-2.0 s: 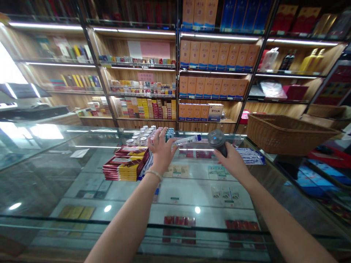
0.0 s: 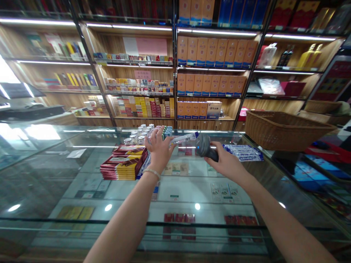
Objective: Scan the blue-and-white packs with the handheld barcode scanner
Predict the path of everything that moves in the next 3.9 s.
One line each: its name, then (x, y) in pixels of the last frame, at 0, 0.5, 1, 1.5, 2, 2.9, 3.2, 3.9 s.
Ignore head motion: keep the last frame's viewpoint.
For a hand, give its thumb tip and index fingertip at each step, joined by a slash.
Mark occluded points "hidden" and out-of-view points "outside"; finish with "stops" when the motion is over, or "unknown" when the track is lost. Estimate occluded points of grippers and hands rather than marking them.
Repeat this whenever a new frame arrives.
dark gray handheld barcode scanner: (209, 150) (210, 154) (209, 158) (209, 158) (212, 162) stops
long blue-and-white pack: (184, 138) (185, 138) (185, 138) (186, 138) (187, 138) (195, 144) (196, 144) (197, 146)
left hand: (174, 145)/(173, 141) (174, 145)/(173, 141) (174, 145)/(174, 141) (175, 145)/(174, 140) (175, 145)/(174, 141) (188, 150)/(188, 145) (187, 147)/(187, 144) (188, 146)/(188, 148)
right hand: (206, 158)/(209, 146) (208, 160)/(209, 152) (207, 164)/(207, 155) (206, 164)/(207, 155) (205, 157)/(211, 148) (206, 144)/(204, 143) (207, 145)/(208, 145) (206, 148)/(206, 143)

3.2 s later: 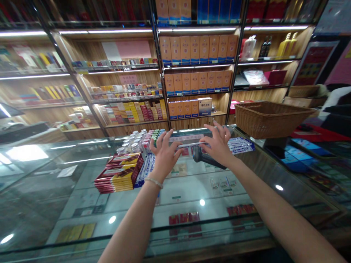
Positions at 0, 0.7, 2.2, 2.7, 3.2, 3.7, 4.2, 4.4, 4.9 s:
long blue-and-white pack: (189, 145) (191, 147) (187, 146) (162, 153) (157, 166) (154, 169) stops
left hand: (181, 149)/(181, 146) (182, 148)/(182, 150) (178, 151)/(175, 147) (151, 162)/(148, 159) (154, 180)/(150, 176) (155, 182)/(151, 178) (156, 183)/(151, 176) (157, 183)/(155, 175) (157, 182)/(156, 182)
right hand: (200, 144)/(201, 144) (200, 147)/(200, 142) (198, 147)/(200, 143) (172, 150)/(173, 146) (164, 157)/(160, 153) (161, 160)/(155, 158) (162, 160)/(154, 157) (166, 158)/(160, 158) (164, 162)/(158, 165)

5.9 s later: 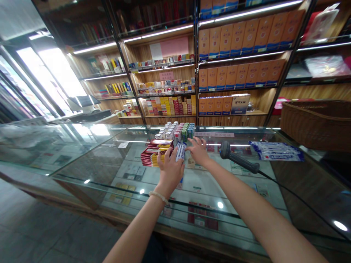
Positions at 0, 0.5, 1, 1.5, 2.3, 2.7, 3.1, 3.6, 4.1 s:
left hand: (183, 164)/(183, 164) (183, 164)/(183, 163) (186, 164)/(181, 149) (186, 159)/(181, 144) (230, 142)/(225, 129) (254, 143)/(250, 128) (269, 147)/(267, 133) (268, 151)/(267, 141) (264, 153)/(260, 148)
right hand: (191, 150)/(185, 151) (192, 150)/(185, 149) (189, 147)/(184, 136) (190, 142)/(188, 130) (255, 131)/(254, 119) (282, 136)/(278, 124) (290, 139)/(289, 127) (293, 144)/(290, 133) (290, 153)/(286, 147)

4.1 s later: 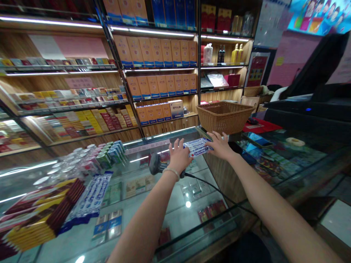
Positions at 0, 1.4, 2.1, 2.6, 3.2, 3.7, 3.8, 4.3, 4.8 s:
long blue-and-white pack: (200, 150) (199, 150) (152, 154) (140, 163) (144, 166) (142, 165) stops
left hand: (192, 158)/(189, 154) (188, 151)/(187, 150) (135, 158)/(138, 159) (122, 168)/(124, 167) (133, 173)/(134, 166) (131, 172)/(133, 167) (130, 172)/(133, 168) (131, 170)/(130, 173) (133, 172)/(132, 162)
right hand: (209, 151)/(206, 146) (208, 142)/(206, 142) (167, 149)/(169, 150) (158, 154)/(159, 156) (158, 157)/(159, 160) (156, 158)/(158, 161) (156, 158)/(158, 161) (153, 161)/(154, 156) (156, 160)/(157, 160)

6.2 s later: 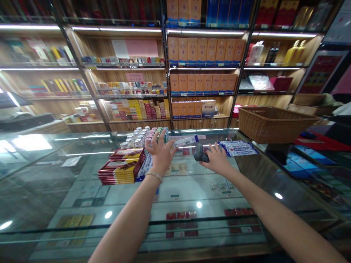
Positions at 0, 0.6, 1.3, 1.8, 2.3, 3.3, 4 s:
dark gray handheld barcode scanner: (205, 156) (213, 146) (201, 156) (205, 150) (211, 148) (206, 155) (204, 157)
right hand: (200, 162)/(205, 154) (206, 151)/(206, 150) (195, 166)/(197, 157) (202, 159)/(204, 150) (209, 154)/(212, 146) (202, 160)/(208, 150) (199, 147)/(199, 141)

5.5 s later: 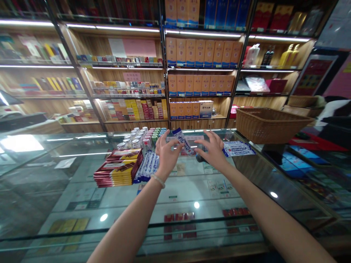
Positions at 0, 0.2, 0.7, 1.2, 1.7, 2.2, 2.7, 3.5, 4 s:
long blue-and-white pack: (183, 141) (184, 142) (187, 144) (190, 146) (191, 145) (192, 144) (191, 144) (170, 159) (164, 168)
left hand: (180, 143)/(179, 145) (183, 144)/(182, 146) (184, 145)/(184, 145) (184, 150)/(184, 152) (183, 151)/(184, 141) (181, 150)/(182, 145) (181, 149)/(179, 144) (163, 171)/(161, 168) (160, 177)/(158, 175)
right hand: (196, 148)/(195, 143) (194, 151)/(193, 149) (191, 153)/(192, 154) (196, 147)/(195, 139) (202, 142)/(201, 144) (201, 146)/(201, 140) (201, 145)/(201, 140) (182, 153)/(177, 150) (169, 156)/(167, 157)

